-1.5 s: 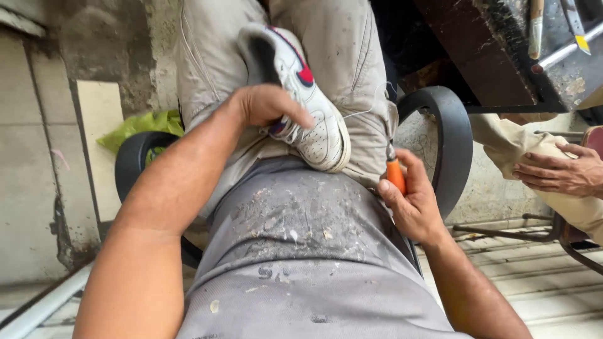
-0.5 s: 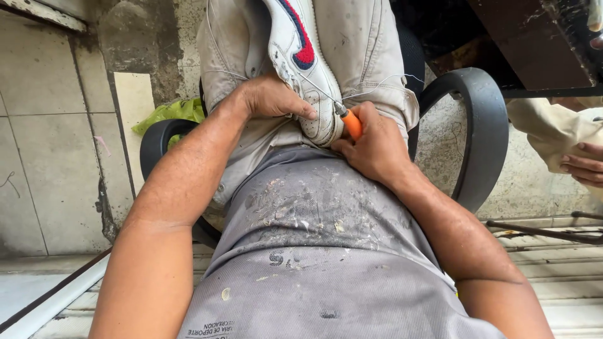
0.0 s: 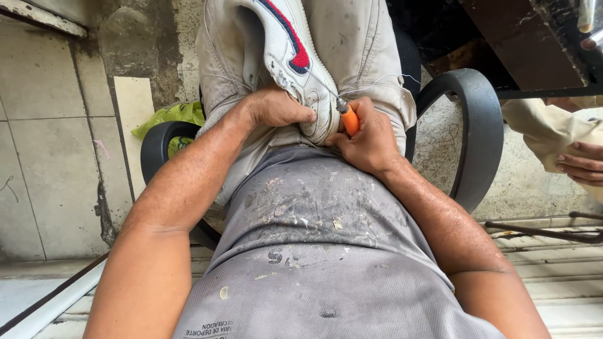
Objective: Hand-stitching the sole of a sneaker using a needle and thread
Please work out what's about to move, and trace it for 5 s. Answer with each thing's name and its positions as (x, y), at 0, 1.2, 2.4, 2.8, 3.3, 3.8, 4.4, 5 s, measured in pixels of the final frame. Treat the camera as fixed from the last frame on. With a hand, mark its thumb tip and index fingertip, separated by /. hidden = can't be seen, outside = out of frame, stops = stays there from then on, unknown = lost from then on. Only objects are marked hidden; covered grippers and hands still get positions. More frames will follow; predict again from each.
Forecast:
orange-handled stitching awl: (347, 115) (389, 130) (383, 123) (386, 127) (377, 124) (374, 126) (369, 128) (362, 127)
left hand: (325, 123)/(332, 106) (340, 113)/(326, 96) (342, 116)/(326, 86) (321, 113)/(330, 106) (324, 116)/(321, 92) (319, 112)/(324, 96) (320, 114)/(319, 95) (318, 113)/(318, 95)
right hand: (332, 136)/(350, 113) (381, 141)/(385, 115) (388, 127)/(379, 119) (391, 130)/(378, 115) (381, 133)/(369, 116) (380, 136)/(368, 118) (375, 140)/(364, 130) (373, 139)/(362, 128)

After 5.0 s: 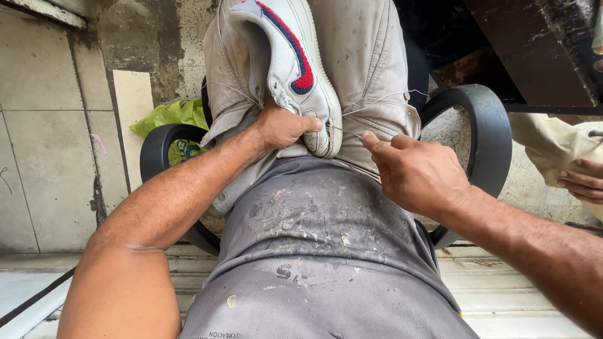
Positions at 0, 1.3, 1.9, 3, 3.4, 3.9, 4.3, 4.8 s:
white sneaker with red and navy swoosh: (294, 79) (292, 77) (299, 78) (306, 61) (315, 54) (322, 59) (318, 60) (302, 72)
orange-handled stitching awl: (367, 141) (378, 145) hidden (477, 51) (465, 58) (451, 66) (451, 66) (467, 72)
white stitching thread: (367, 105) (367, 105) (367, 105) hidden hidden (234, 40) (291, 66) (223, 71)
left hand: (322, 122)/(322, 104) (319, 122)/(317, 100) (331, 120)/(315, 100) (373, 84)/(352, 73) (363, 51)/(318, 76) (180, 26)/(183, 34) (274, 65)/(279, 54) (329, 98)/(334, 90)
right hand: (378, 155)/(367, 142) (376, 156)/(358, 138) (357, 143)/(352, 132) (375, 65)/(390, 68) (353, 84)/(361, 40) (324, 128)/(334, 95) (326, 137)/(336, 112) (370, 90)/(372, 89)

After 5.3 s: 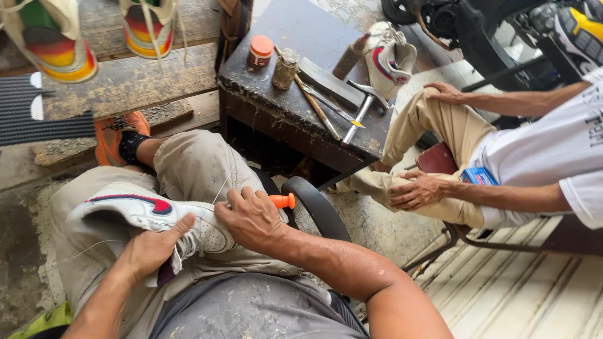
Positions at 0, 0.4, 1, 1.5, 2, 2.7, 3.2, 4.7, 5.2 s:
white sneaker with red and navy swoosh: (160, 222) (184, 228) (173, 229) (173, 228) (176, 227) (177, 227) (176, 224) stops
orange-handled stitching awl: (277, 202) (285, 200) (287, 270) (276, 247) (257, 244) (330, 230) (298, 213) (364, 227) hidden
white stitching thread: (89, 249) (152, 240) (231, 230) (234, 227) (225, 230) (230, 257) (212, 221) (265, 217) (110, 256)
left hand: (191, 220)/(176, 227) (192, 216)/(181, 223) (189, 217)/(184, 225) (190, 219)/(182, 228) (192, 220)/(184, 225) (195, 224)/(187, 217) (193, 225)/(187, 220) (141, 270)/(115, 251) (30, 250)/(49, 272)
right hand: (228, 213)/(227, 210) (231, 225)/(241, 225) (261, 255)/(261, 224) (261, 213)/(269, 198) (254, 218)/(256, 211) (308, 290)/(305, 280) (236, 210)/(231, 160) (314, 209)/(310, 190) (214, 260)/(233, 228)

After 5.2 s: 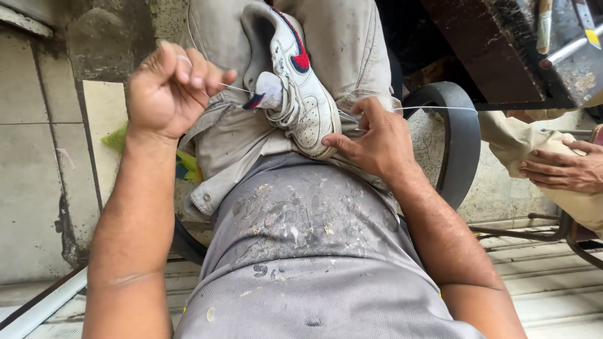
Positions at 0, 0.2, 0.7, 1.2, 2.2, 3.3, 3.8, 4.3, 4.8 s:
orange-handled stitching awl: hidden hidden hidden (353, 150) (394, 185) (410, 184) (386, 177) (382, 173) (385, 169)
white stitching thread: (236, 89) (201, 76) (186, 34) (374, 121) stops
left hand: (168, 44)/(182, 79) (104, 1)/(120, 42) (114, 27)/(102, 18) (314, 129)/(330, 113) (347, 147)/(314, 122) (338, 142)/(313, 120) (332, 147)/(312, 136) (330, 142)/(316, 132) (330, 141)/(318, 130)
right hand: (325, 141)/(356, 115) (326, 138)/(363, 130) (337, 146)/(364, 106) (332, 153)/(337, 133) (351, 160)/(338, 138) (400, 193)/(400, 149) (379, 186)/(373, 154) (377, 180)/(367, 151) (384, 173)/(372, 149)

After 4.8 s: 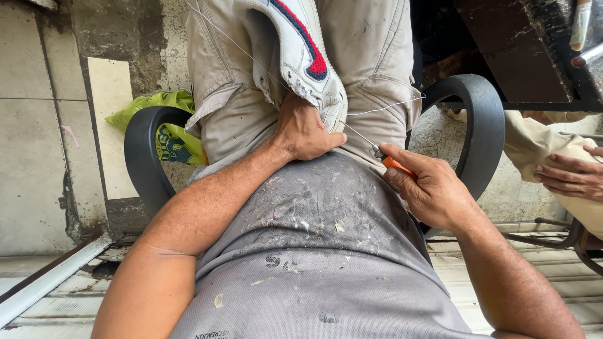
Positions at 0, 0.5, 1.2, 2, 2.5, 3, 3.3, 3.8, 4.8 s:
orange-handled stitching awl: (392, 163) (392, 161) (394, 159) (386, 136) (377, 139) (379, 143) (374, 142) (373, 145) (426, 198)
left hand: (336, 131)/(324, 118) (338, 132)/(327, 111) (338, 134)/(327, 114) (345, 137)/(327, 110) (339, 127)/(322, 124) (327, 129)/(322, 115) (328, 118)/(311, 119) (331, 118)/(320, 95) (323, 115)/(325, 102)
right hand: (391, 167)/(380, 142) (391, 166)/(382, 140) (392, 165)/(381, 140) (399, 143)/(378, 133) (385, 146)/(365, 128) (387, 149)/(369, 131) (382, 151)/(362, 132) (377, 156)/(358, 131) (371, 154)/(343, 118)

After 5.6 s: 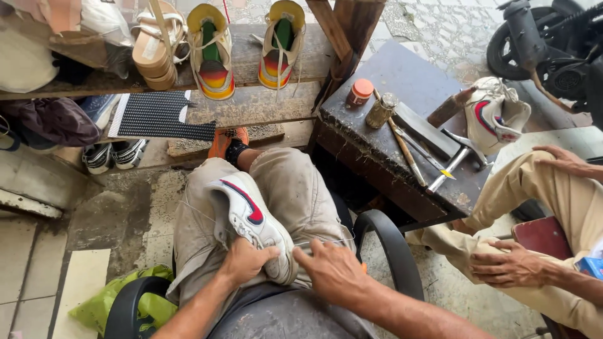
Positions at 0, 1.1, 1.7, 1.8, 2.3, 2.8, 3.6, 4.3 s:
white sneaker with red and navy swoosh: (253, 224) (256, 224) (256, 220) (256, 220) (269, 222) (251, 234) (254, 225) (263, 230)
orange-handled stitching awl: (360, 267) (354, 206) (330, 213) (330, 213) (330, 213) (358, 220) (362, 241) (320, 244)
white stitching thread: (330, 241) hidden (237, 219) (225, 215) (248, 249) hidden hidden (312, 245)
left hand: (277, 251)/(271, 242) (302, 212)/(293, 227) (223, 215)/(226, 213) (184, 213)/(190, 200) (243, 233)/(254, 229) (280, 235)/(288, 237) (281, 232)/(269, 228) (280, 231)/(273, 224)
right hand: (312, 261)/(301, 252) (309, 218)/(319, 223) (276, 244)/(282, 242) (283, 245)/(288, 244) (283, 262)/(285, 257) (313, 233)/(318, 233) (312, 235)/(318, 234) (318, 253)/(332, 256)

